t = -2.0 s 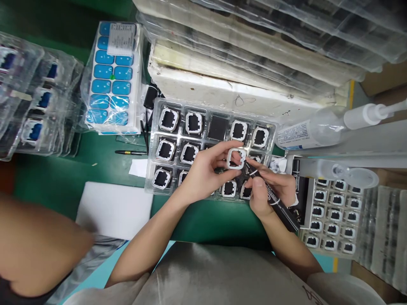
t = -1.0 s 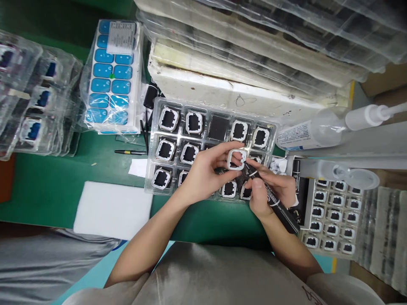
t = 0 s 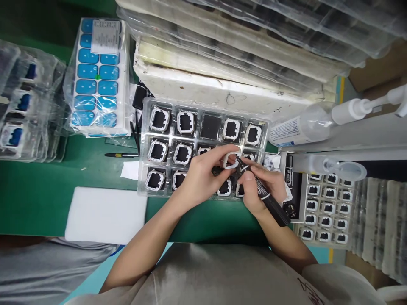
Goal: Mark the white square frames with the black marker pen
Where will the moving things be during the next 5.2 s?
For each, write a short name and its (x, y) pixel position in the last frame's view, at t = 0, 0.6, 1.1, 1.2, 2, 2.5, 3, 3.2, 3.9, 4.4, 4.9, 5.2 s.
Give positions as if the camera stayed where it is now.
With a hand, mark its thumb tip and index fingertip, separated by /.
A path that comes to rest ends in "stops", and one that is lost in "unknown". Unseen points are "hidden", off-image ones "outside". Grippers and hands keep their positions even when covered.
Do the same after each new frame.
left hand: (231, 167)/(240, 151) (230, 166)/(241, 152) (229, 165)/(242, 153) (229, 165)/(242, 154) (230, 166)/(241, 155) (230, 167)/(240, 155) (230, 167)/(239, 155) (230, 167)/(240, 155) (238, 172)/(238, 151) (240, 174)/(239, 149) (236, 168)/(236, 146) (234, 168)/(239, 148)
right hand: (244, 175)/(251, 172) (243, 175)/(252, 170) (242, 175)/(252, 170) (243, 175)/(251, 170) (242, 172)/(245, 171) (242, 171)/(239, 176) (242, 172)/(241, 174) (244, 172)/(244, 171) (242, 175)/(249, 172) (247, 183)/(258, 172) (239, 174)/(247, 167) (239, 173)/(248, 167)

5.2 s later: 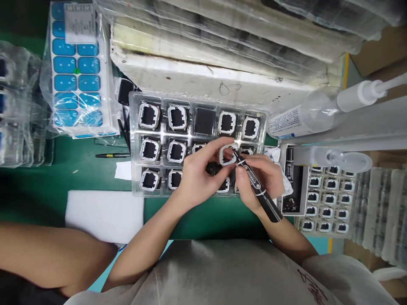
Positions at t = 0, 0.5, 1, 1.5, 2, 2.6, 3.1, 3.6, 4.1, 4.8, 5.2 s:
black marker pen: (257, 186) (257, 187) (257, 186) (260, 186) (266, 185) (264, 186) (267, 190) (266, 193) (264, 189) (261, 188) (261, 193)
left hand: (231, 164)/(235, 143) (229, 162)/(237, 145) (226, 162)/(240, 144) (225, 162)/(243, 147) (226, 162)/(241, 150) (230, 167)/(235, 140) (236, 169)/(233, 142) (236, 169)/(232, 143) (233, 167)/(233, 138) stops
right hand: (236, 169)/(246, 163) (235, 169)/(246, 166) (236, 168)/(244, 165) (240, 167)/(246, 165) (241, 167)/(249, 164) (241, 166)/(245, 164) (246, 175)/(259, 169) (243, 182)/(261, 174) (242, 177)/(255, 170) (239, 175)/(251, 167) (240, 181)/(253, 175)

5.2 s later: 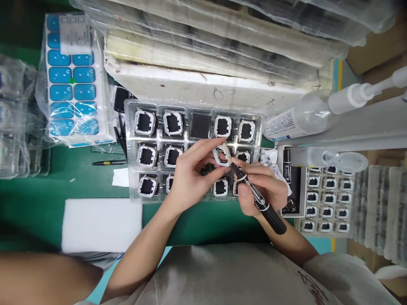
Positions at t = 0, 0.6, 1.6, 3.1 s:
white square frame: (222, 155) (222, 159) stops
left hand: (228, 167)/(229, 141) (223, 168)/(234, 145) (227, 165)/(239, 151) (229, 169)/(233, 143)
right hand: (237, 186)/(248, 180) (232, 177)/(242, 173) (235, 170)/(239, 170) (240, 175)/(246, 174)

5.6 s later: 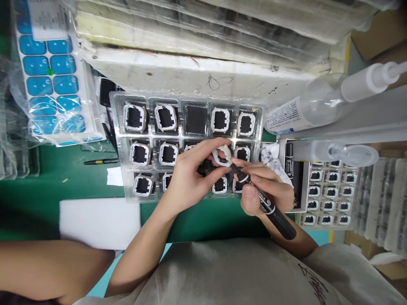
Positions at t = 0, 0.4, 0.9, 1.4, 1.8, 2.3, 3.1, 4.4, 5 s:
white square frame: (222, 156) (221, 157) (220, 158) (220, 158) (219, 156) (216, 153) (228, 169) (253, 200) (251, 198)
black marker pen: hidden (259, 197) (258, 197) (256, 196) (255, 197) (265, 214) (284, 197) (324, 238) (339, 246)
crumpled white wipe: (272, 158) (272, 158) (272, 158) (272, 158) (272, 158) (272, 158) (272, 158) (272, 158) (277, 179)
left hand: (227, 167)/(233, 144) (225, 168)/(229, 138) (224, 166)/(231, 142) (222, 165)/(232, 143) (222, 165)/(229, 139) (233, 168)/(222, 134) (242, 184)/(242, 153) (259, 215)/(275, 195) (257, 213)/(270, 190)

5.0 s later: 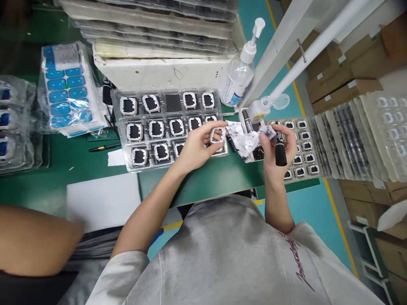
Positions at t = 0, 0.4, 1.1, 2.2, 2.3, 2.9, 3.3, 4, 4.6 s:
white square frame: (218, 136) (217, 135) (216, 134) (215, 133) (215, 133) (215, 133) (216, 134) (209, 126) (196, 120)
black marker pen: (280, 148) (274, 153) (271, 146) (287, 157) (289, 157) (265, 158) (270, 154) (247, 135) hidden
dark watch case: hidden hidden hidden hidden hidden hidden hidden (221, 144) (206, 131)
left hand: (224, 145)/(228, 126) (225, 145)/(227, 127) (223, 144)/(226, 126) (223, 143)/(224, 123) (223, 143)/(224, 124) (222, 142)/(224, 124) (223, 143)/(225, 125) (221, 131)/(210, 111) (208, 120)/(198, 104)
right hand: (263, 137)/(272, 127) (258, 135)/(261, 135) (256, 139)/(262, 129) (272, 148)/(284, 141) (271, 149)/(284, 141) (258, 153)/(260, 144) (259, 146)/(268, 138) (238, 145)/(229, 131) (232, 159)/(232, 152)

